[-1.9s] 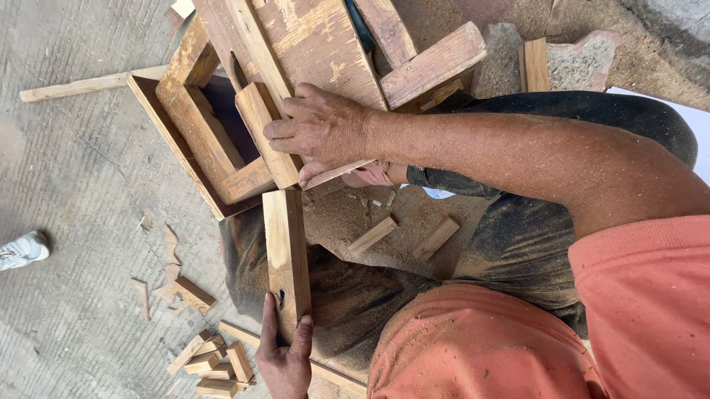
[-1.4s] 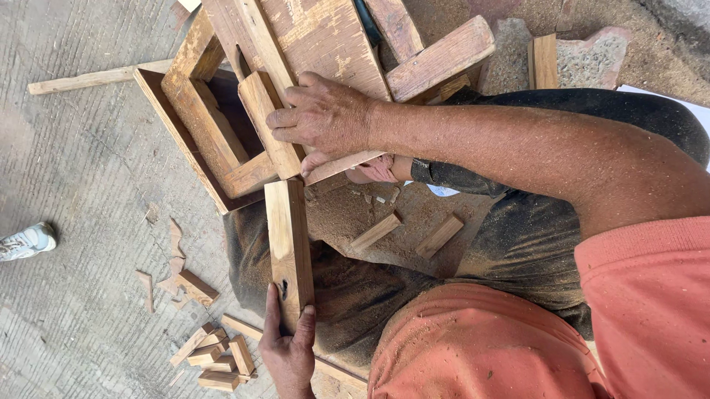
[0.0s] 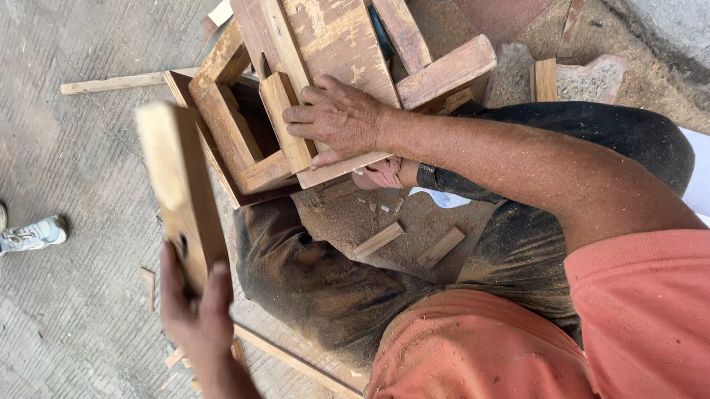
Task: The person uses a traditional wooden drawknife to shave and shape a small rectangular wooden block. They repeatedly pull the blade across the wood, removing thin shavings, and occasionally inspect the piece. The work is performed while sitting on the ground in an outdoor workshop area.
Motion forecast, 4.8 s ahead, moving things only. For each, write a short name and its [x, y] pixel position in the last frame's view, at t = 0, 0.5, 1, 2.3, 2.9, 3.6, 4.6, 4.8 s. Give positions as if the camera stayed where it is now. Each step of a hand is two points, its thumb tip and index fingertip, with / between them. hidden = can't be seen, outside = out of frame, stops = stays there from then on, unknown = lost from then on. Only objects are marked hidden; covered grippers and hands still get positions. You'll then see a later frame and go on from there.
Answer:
long wooden block with dark knot: [183, 197] [252, 171] [277, 254] [270, 241] [269, 238] [266, 234] [270, 227] [269, 226]
short grooved wooden block: [287, 122] [287, 121] [285, 122] [284, 117] [282, 114] [281, 111] [283, 106] [282, 105]
left hand: [225, 267]/[176, 245] [272, 229]/[234, 205] [289, 308]/[253, 284] [276, 299]/[240, 265] [275, 294]/[239, 264] [272, 291]/[238, 261] [278, 282]/[244, 249] [277, 282]/[244, 248]
right hand: [316, 170]/[293, 123] [313, 169]/[292, 125] [315, 170]/[295, 125] [321, 168]/[291, 121] [321, 164]/[288, 118] [320, 161]/[287, 115] [290, 112]/[287, 101] [290, 111]/[286, 101]

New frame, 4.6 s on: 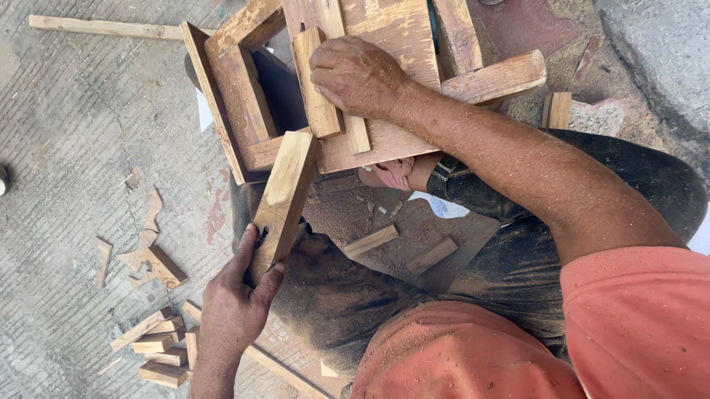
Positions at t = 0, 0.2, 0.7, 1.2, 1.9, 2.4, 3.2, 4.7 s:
long wooden block with dark knot: [282, 207] [282, 206] [280, 205] [281, 203] [279, 199] [278, 196] [278, 190] [276, 179]
short grooved wooden block: [316, 83] [315, 82] [314, 80] [313, 78] [311, 73] [310, 71] [310, 65] [308, 61]
left hand: [284, 267]/[249, 227] [283, 267]/[250, 225] [284, 265]/[249, 225] [283, 264]/[248, 224] [283, 260]/[247, 222] [283, 257]/[245, 220] [282, 250]/[244, 213] [280, 240]/[243, 203]
right hand: [322, 91]/[320, 79] [322, 90]/[320, 79] [320, 88]/[317, 76] [318, 86]/[319, 75] [317, 81]/[318, 71] [316, 79]/[317, 68] [314, 70]/[318, 63] [309, 61]/[311, 52]

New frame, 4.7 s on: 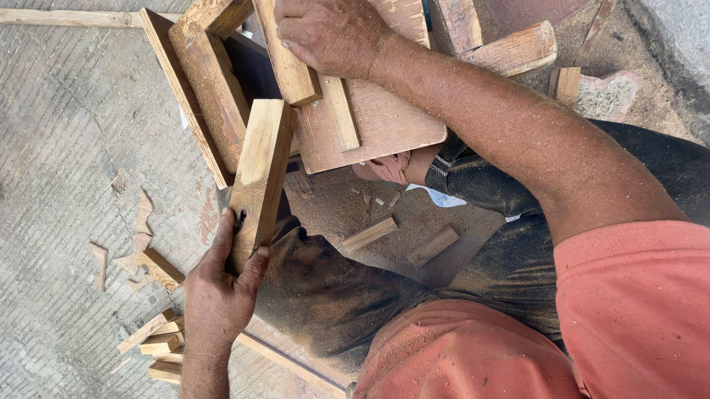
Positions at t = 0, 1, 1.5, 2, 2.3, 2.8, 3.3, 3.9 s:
long wooden block with dark knot: [260, 184] [256, 178] [257, 174] [257, 171] [257, 170] [256, 167] [254, 163] [256, 159]
short grooved wooden block: [287, 44] [285, 39] [285, 38] [286, 35] [284, 32] [284, 31] [284, 27] [282, 24]
left hand: [269, 251]/[225, 213] [268, 244]/[224, 207] [268, 240]/[225, 203] [268, 237]/[224, 200] [267, 235]/[223, 197] [266, 233]/[223, 194] [265, 230]/[222, 191] [265, 224]/[222, 185]
right hand: [289, 45]/[290, 34] [286, 37]/[284, 25] [287, 35]/[285, 23] [287, 33]/[284, 19] [287, 30]/[285, 17] [285, 27]/[281, 13] [285, 24]/[281, 9] [285, 17]/[281, 5]

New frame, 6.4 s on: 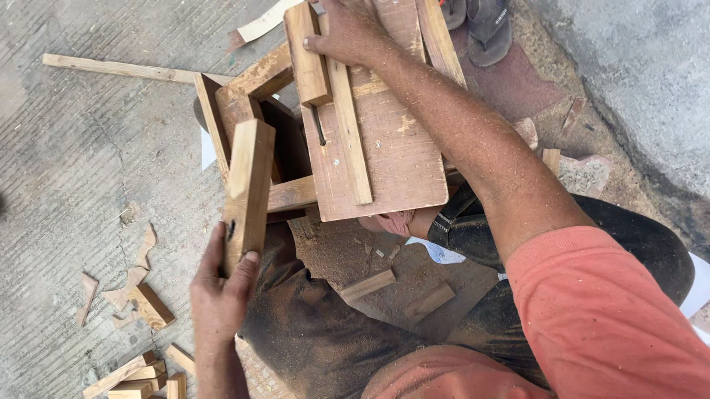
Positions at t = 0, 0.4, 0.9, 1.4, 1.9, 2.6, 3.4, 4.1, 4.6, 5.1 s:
long wooden block with dark knot: [247, 197] [248, 215] [249, 207] [243, 207] [286, 283] [314, 262] [304, 253] [330, 310] [327, 311] [319, 302]
short grooved wooden block: [307, 54] [307, 47] [308, 33] outside [333, 228] [344, 192] [337, 181] [336, 177] [336, 175] [332, 169]
left hand: [252, 255]/[217, 229] [259, 264]/[225, 242] [263, 266]/[227, 239] [262, 265]/[223, 239] [305, 335]/[272, 302] [331, 315]/[291, 282] [323, 316]/[282, 281] [346, 378]/[306, 333] [344, 379]/[306, 333] [337, 370]/[297, 326]
right hand: [300, 42]/outside [296, 20]/outside outside outside [363, 275]/[341, 280] [368, 248]/[345, 215] [365, 234]/[344, 190] [367, 233]/[346, 188] [367, 232]/[346, 187] [362, 226]/[343, 180]

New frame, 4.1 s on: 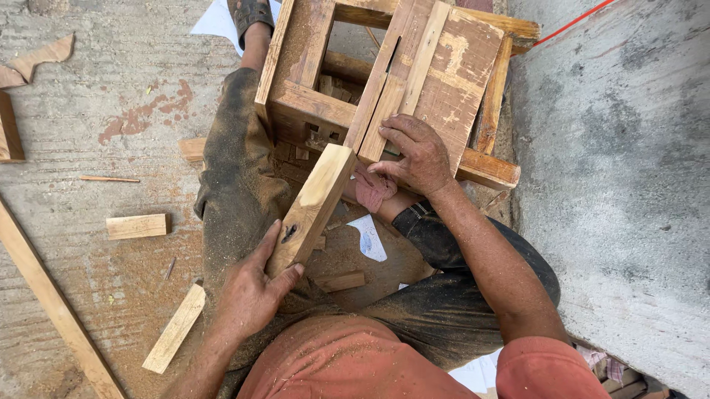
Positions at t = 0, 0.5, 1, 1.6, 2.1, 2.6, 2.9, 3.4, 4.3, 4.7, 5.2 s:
long wooden block with dark knot: [312, 213] [312, 210] [311, 200] [316, 188] [322, 179] [329, 164] [334, 150] [342, 133] [350, 113] [342, 79] [264, 125]
short grooved wooden block: [382, 119] [383, 117] [383, 111] [388, 102] [392, 95] [396, 82] [399, 74] [404, 60] [408, 45] [418, 18] outside
left hand: [301, 269]/[272, 224] [303, 267]/[275, 222] [301, 258]/[272, 212] [307, 243]/[276, 199] [311, 232]/[279, 188] [318, 215]/[285, 172] [320, 203]/[291, 157] [327, 185]/[298, 138] [334, 166]/[306, 117] [325, 141]/[292, 96] [263, 179]/[224, 144]
right hand: [371, 174]/[383, 131] [373, 173]/[384, 130] [372, 166]/[385, 124] [377, 155]/[390, 116] [379, 149]/[393, 110] [383, 136]/[397, 97] [386, 127]/[399, 87] [390, 112]/[404, 73] [397, 88]/[409, 60] [405, 55]/[418, 28] outside

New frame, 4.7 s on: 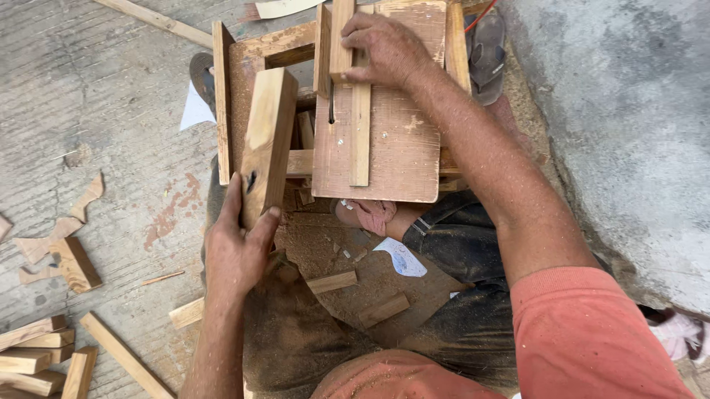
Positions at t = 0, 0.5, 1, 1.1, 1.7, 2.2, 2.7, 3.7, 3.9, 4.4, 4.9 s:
long wooden block with dark knot: [266, 150] [215, 221] [166, 245] [161, 277] [223, 345] stops
short grooved wooden block: [341, 35] outside hidden hidden hidden hidden hidden hidden hidden hidden hidden
short pale wooden block: [188, 314] [188, 314] [188, 314] [188, 314] [188, 314] [165, 308] [178, 306] [194, 301] [202, 300] [227, 298] [295, 287]
left hand: [276, 214]/[233, 181] [232, 273]/[194, 248] [217, 305]/[168, 285] [211, 320]/[172, 310] [210, 340]/[199, 334] [167, 319]/[163, 314] [158, 336]/[179, 303] [169, 319]/[193, 285] unknown
right hand: [344, 77]/[346, 43] [320, 10]/outside [311, 231]/[304, 210] [310, 240]/[299, 220] [380, 312]/[378, 292] [374, 309]/[375, 291] [311, 245]/[302, 217] [312, 190]/[319, 168] [309, 193]/[316, 171] [311, 216]/[313, 197] [310, 356]/[308, 266]

